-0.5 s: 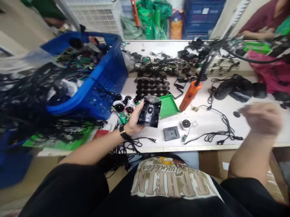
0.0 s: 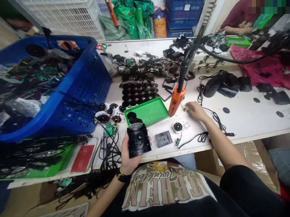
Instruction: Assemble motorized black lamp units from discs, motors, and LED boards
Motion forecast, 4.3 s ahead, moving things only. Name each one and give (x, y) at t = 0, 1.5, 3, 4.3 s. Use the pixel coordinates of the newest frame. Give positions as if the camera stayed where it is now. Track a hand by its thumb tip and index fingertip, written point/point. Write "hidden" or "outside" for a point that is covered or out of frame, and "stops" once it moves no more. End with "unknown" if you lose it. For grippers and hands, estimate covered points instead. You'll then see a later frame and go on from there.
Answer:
empty black housing half: (138, 140) (143, 137) (146, 138) (143, 136)
black housing half with power cord: hidden (244, 125) (233, 127) (174, 133)
left hand: (129, 132)/(142, 128) (137, 129)/(142, 125) (138, 134)/(138, 129) (165, 148)/(163, 133)
right hand: (189, 109)/(185, 105) (204, 130)/(206, 123) (214, 141)/(225, 120) (170, 140)/(179, 128)

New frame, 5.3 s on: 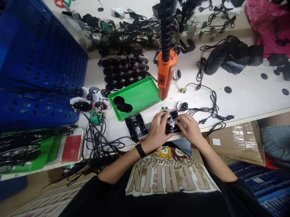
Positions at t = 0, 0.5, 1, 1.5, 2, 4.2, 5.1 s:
white motor and LED board module: (172, 124) (172, 122) (154, 128) (158, 130) stops
orange electric screwdriver: (166, 74) (166, 74) (166, 74) (166, 74) (163, 79) hidden (188, 134)
left hand: (174, 133)/(171, 110) (174, 133)/(169, 106) (159, 140)/(150, 118) (159, 134)/(155, 120) stops
right hand: (177, 122)/(176, 121) (178, 120)/(178, 123) (163, 132)/(160, 133) (171, 125)/(167, 124) (155, 89)/(150, 57) unknown

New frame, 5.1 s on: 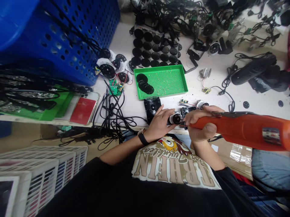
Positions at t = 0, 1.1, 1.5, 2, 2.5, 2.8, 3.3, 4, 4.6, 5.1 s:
black perforated disc: (177, 118) (178, 118) (180, 114) (178, 107) (180, 104) (182, 105) (182, 107) (168, 97) (165, 97) (171, 97)
orange electric screwdriver: (240, 130) (231, 116) (208, 116) (196, 102) (192, 98) (201, 100) (198, 101) (207, 99) (224, 104) (221, 105)
left hand: (176, 124)/(177, 111) (175, 117)/(173, 118) (176, 112)/(173, 116) (176, 106)/(172, 111) (177, 106)/(173, 109) (185, 117)/(180, 100) (183, 117)/(186, 101) (172, 104)/(172, 92) (157, 90)/(171, 83) (172, 107)/(177, 63)
right hand: (209, 124)/(205, 111) (203, 114)/(208, 116) (188, 119)/(196, 106) (181, 110)/(187, 103) (181, 107)/(188, 99) (182, 110)/(188, 99) (182, 111)/(187, 104) (187, 109)/(192, 100) (201, 109)/(202, 110) (199, 112)/(202, 110)

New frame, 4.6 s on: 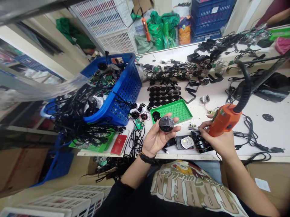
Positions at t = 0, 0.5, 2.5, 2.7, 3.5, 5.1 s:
orange electric screwdriver: (224, 121) (223, 122) (234, 125) (237, 127) (206, 132) hidden
left hand: (159, 121)/(169, 115) (173, 130)/(166, 106) unknown
right hand: (201, 128)/(202, 129) (200, 131)/(203, 129) (209, 133)/(212, 133) (209, 133)/(214, 134) (186, 139)/(189, 134) unknown

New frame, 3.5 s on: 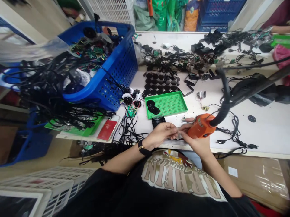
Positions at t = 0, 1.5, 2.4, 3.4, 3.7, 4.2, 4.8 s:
black perforated disc: hidden (156, 110) (158, 110) (154, 108) (156, 104) (179, 123) (183, 116)
orange electric screwdriver: (201, 127) hidden (226, 144) (214, 134) (211, 127) (203, 123) (208, 114)
left hand: (179, 128)/(176, 132) (158, 114)/(155, 103) (156, 115)/(159, 109) (160, 105)/(160, 102) (164, 104)/(160, 101) (182, 125)/(179, 117) (187, 125)/(188, 110)

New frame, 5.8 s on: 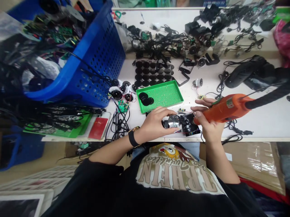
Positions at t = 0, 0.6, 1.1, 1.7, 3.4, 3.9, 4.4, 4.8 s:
white motor and LED board module: (173, 123) (175, 128) (176, 128) (176, 128) (176, 129) (176, 129) (175, 127) (183, 125)
black perforated disc: (173, 121) (176, 125) (177, 126) (176, 126) (176, 128) (177, 128) (176, 125) (184, 122)
orange electric screwdriver: (224, 110) (235, 127) (230, 128) (224, 127) (222, 135) (235, 114) (214, 83) (201, 64)
left hand: (178, 128)/(176, 116) (180, 131)/(178, 121) (180, 130)/(179, 121) (179, 131)/(179, 122) (178, 132)/(178, 120) (182, 134)/(178, 124) (180, 132)/(177, 120) (186, 129)/(183, 119)
right hand: (196, 112)/(203, 101) (206, 123)/(206, 114) (204, 126)/(203, 115) (196, 124)/(196, 115) (183, 127)/(185, 122) (203, 111)/(204, 110) unknown

